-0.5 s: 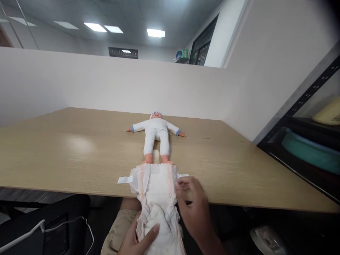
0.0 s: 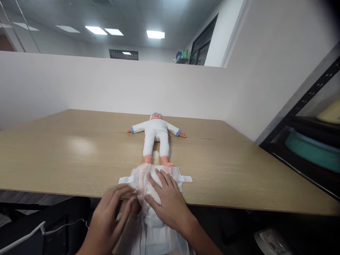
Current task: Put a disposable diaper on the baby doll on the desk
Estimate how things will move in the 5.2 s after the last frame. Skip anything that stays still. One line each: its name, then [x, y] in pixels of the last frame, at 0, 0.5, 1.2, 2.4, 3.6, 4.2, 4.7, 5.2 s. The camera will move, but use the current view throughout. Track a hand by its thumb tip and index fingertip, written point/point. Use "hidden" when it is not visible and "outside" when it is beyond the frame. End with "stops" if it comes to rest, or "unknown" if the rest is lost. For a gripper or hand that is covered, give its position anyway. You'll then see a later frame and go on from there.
baby doll in white outfit: [156, 130] [156, 130] [157, 126] [151, 121] [155, 129] stops
white disposable diaper: [157, 207] [154, 202] [155, 185] [153, 149] [154, 147] [154, 147] [154, 147] [155, 135]
left hand: [132, 200]/[135, 190] [147, 159]/[167, 156] [163, 147]/[170, 144] [160, 127]/[164, 119] [132, 156]/[146, 151] [136, 153]/[148, 149] [143, 155]/[146, 152] [147, 127]/[146, 129]
right hand: [146, 195]/[147, 175] [146, 189]/[147, 172] [142, 185]/[147, 163] [155, 137]/[155, 134] [175, 149]/[166, 150] [171, 149]/[166, 149] [165, 155]/[161, 151] [164, 131]/[162, 133]

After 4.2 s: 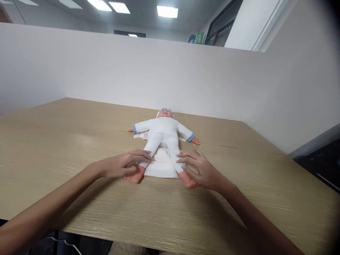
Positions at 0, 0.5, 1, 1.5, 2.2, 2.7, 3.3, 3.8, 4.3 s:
white disposable diaper: [161, 160] [161, 158] [163, 143] [163, 135] [164, 136] [161, 146] [162, 145] [162, 146] [163, 152]
left hand: [138, 168]/[154, 165] [146, 170]/[151, 167] [154, 131]/[152, 133] [159, 120]/[155, 124] [160, 120]/[158, 125] [157, 128]/[154, 133] [158, 125]/[156, 129] [158, 127]/[155, 129] [174, 132]/[177, 131]
right hand: [185, 165]/[178, 164] [176, 171]/[171, 164] [177, 139]/[173, 140] [173, 123]/[172, 125] [175, 127]/[174, 128] [178, 136]/[175, 133] [171, 132]/[173, 132] [180, 136]/[182, 136] [184, 149]/[185, 150]

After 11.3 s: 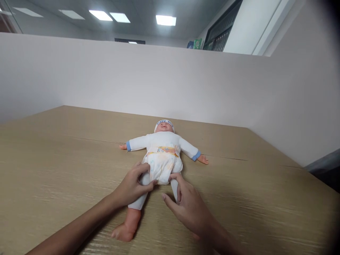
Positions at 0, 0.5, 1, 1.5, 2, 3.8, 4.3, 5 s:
left hand: [155, 180]/[147, 180] [154, 177]/[143, 170] [156, 180]/[153, 176] [156, 173]/[157, 170] [157, 173]/[156, 171] unknown
right hand: [165, 194]/[167, 182] [172, 181]/[182, 178] [171, 181]/[173, 180] [172, 179]/[174, 181] [167, 184]/[169, 187] [168, 172]/[168, 184] [167, 175]/[165, 179] [163, 189]/[164, 181]

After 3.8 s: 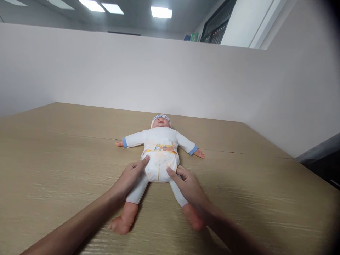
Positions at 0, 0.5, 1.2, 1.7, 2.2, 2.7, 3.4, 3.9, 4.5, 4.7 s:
right hand: [166, 167]/[166, 178] [165, 169]/[163, 173] [161, 183]/[162, 175] [164, 180]/[164, 175] [164, 180]/[164, 171] [164, 178]/[163, 169] [164, 175]/[162, 166] [165, 170]/[161, 162] [166, 170]/[162, 164] [168, 168]/[167, 167]

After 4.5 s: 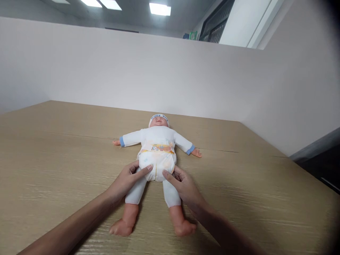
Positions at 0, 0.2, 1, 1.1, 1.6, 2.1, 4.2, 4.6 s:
baby doll in white outfit: [158, 145] [158, 145] [158, 145] [158, 145] [158, 145] [158, 145] outside outside
white disposable diaper: [157, 162] [157, 162] [158, 163] [158, 163] [158, 163] [158, 163] outside hidden
left hand: [153, 165]/[156, 163] [149, 159]/[152, 158] [132, 154]/[137, 162] [129, 152]/[135, 158] [126, 147]/[130, 156] [136, 140]/[134, 134] unknown
right hand: [163, 169]/[159, 163] [165, 168]/[164, 166] [178, 161]/[178, 166] [185, 157]/[184, 162] [185, 156]/[185, 157] [183, 144]/[184, 139] outside outside

